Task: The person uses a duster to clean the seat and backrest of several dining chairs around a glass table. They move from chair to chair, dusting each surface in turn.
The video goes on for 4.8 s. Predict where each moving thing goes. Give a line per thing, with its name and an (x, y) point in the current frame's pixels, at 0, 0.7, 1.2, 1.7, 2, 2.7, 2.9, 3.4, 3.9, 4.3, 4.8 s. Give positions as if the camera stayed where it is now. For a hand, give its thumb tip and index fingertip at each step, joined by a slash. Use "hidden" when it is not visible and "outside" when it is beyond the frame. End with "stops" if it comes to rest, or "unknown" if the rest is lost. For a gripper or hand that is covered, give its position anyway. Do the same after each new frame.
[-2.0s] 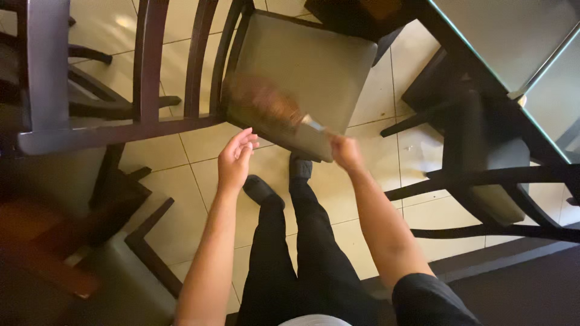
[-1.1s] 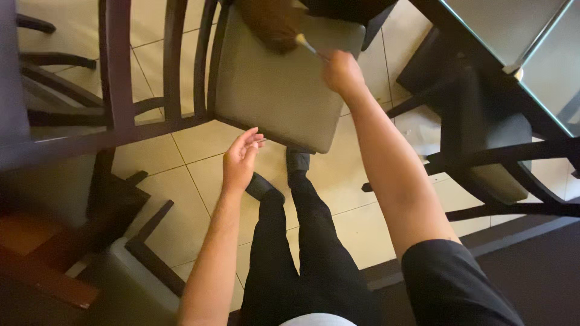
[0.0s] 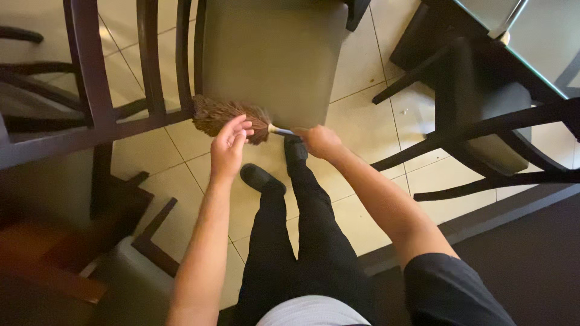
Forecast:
brown feather duster: (251, 123) (354, 93) (342, 97) (377, 9) (252, 86) (243, 110) (301, 47) outside outside outside outside
left hand: (243, 133)/(244, 117) (254, 123)/(257, 108) (257, 124)/(260, 110) (257, 123)/(258, 108) (256, 126)/(257, 110) (226, 145)/(226, 130) (209, 152)/(210, 138) (196, 166)/(195, 151) (203, 165)/(200, 152) (211, 162)/(206, 148) (209, 157)/(202, 141)
right hand: (307, 137)/(298, 131) (399, 116)/(388, 108) (371, 108)/(372, 109) (395, 70)/(391, 56) (308, 121)/(306, 118) (301, 130)/(299, 128) (317, 103)/(316, 102) (247, 9)/(242, 8) (248, 14)/(247, 21) (270, 46)/(268, 50) outside

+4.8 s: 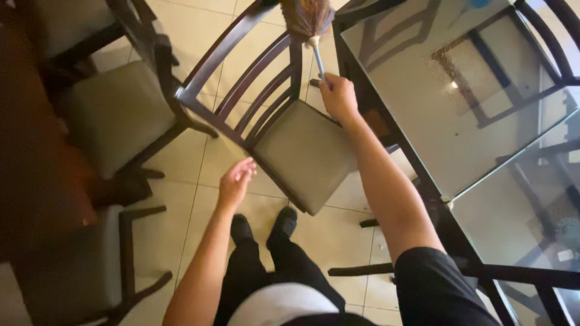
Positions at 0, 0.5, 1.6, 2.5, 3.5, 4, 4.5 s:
brown feather duster: (310, 23) (229, 92) (243, 155) (246, 149) (291, 78) (293, 85) (304, 77)
left hand: (249, 169)/(251, 159) (209, 185)/(209, 172) (191, 262)/(191, 246) (229, 214)/(230, 202) (255, 139)/(263, 127) (219, 118)/(230, 109) (231, 95)/(242, 87)
right hand: (321, 81)/(323, 78) (299, 134)/(298, 133) (287, 178)/(286, 171) (291, 163)/(290, 162) (287, 145)/(288, 147) (279, 123)/(277, 128) (293, 113)/(291, 117)

